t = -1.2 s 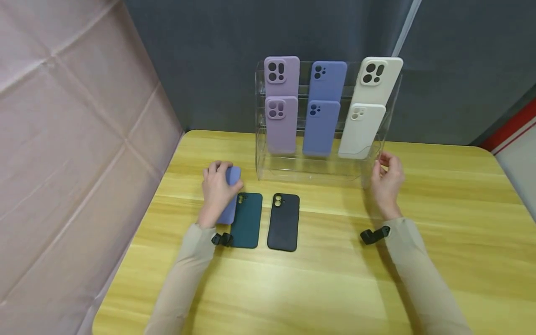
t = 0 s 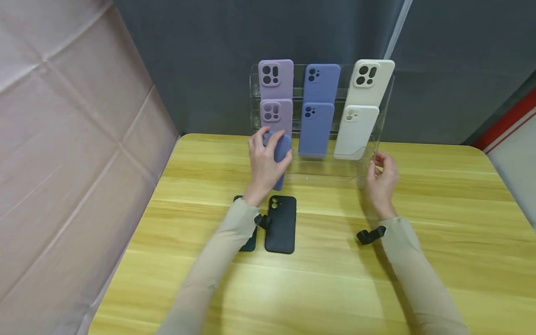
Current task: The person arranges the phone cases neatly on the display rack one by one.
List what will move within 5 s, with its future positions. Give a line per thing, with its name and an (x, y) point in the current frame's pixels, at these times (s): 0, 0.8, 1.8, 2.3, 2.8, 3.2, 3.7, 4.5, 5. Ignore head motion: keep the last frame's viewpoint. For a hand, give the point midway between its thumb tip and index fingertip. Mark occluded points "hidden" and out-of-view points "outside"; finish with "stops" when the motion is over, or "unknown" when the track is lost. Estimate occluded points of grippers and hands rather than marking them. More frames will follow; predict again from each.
periwinkle blue phone case: (276, 162) (278, 146) (275, 158) stops
left hand: (286, 140) (291, 127) (284, 141) (284, 140) (285, 143) (274, 148) (258, 165) (256, 196) (256, 200)

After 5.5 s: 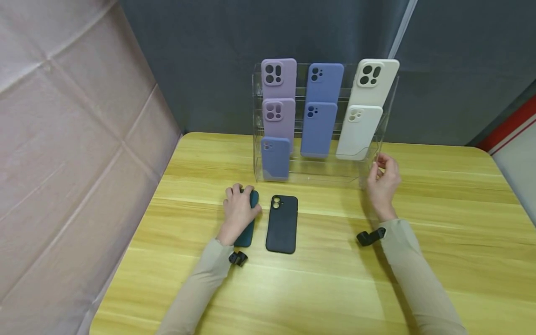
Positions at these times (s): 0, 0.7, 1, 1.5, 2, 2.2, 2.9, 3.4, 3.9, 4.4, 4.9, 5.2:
dark green phone case: (244, 219) (254, 202) (264, 195) (282, 186) (301, 178) (306, 175) (316, 159) (317, 154) (315, 157) stops
left hand: (255, 197) (265, 179) (273, 172) (293, 164) (314, 158) (319, 157) (331, 140) (331, 135) (328, 139) stops

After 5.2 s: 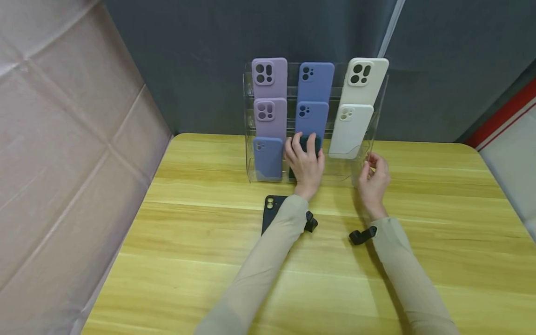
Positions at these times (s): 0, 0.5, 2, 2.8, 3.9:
black phone case: (276, 224) (276, 224) (276, 224) (277, 225) (286, 217)
left hand: (319, 140) (319, 140) (291, 192) (289, 202) (297, 195)

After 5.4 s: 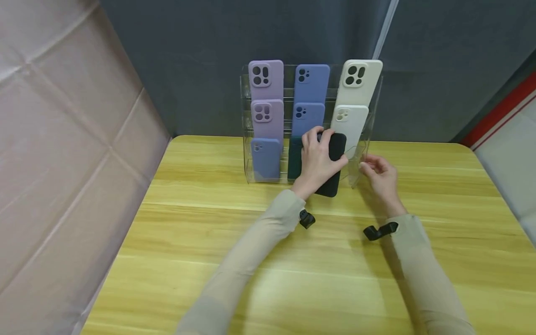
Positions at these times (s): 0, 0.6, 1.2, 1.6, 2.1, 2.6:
black phone case: (330, 165) (342, 145) (346, 146) (344, 154) (343, 158) (340, 160)
left hand: (341, 142) (356, 125) (357, 129) (359, 137) (358, 142) (356, 145)

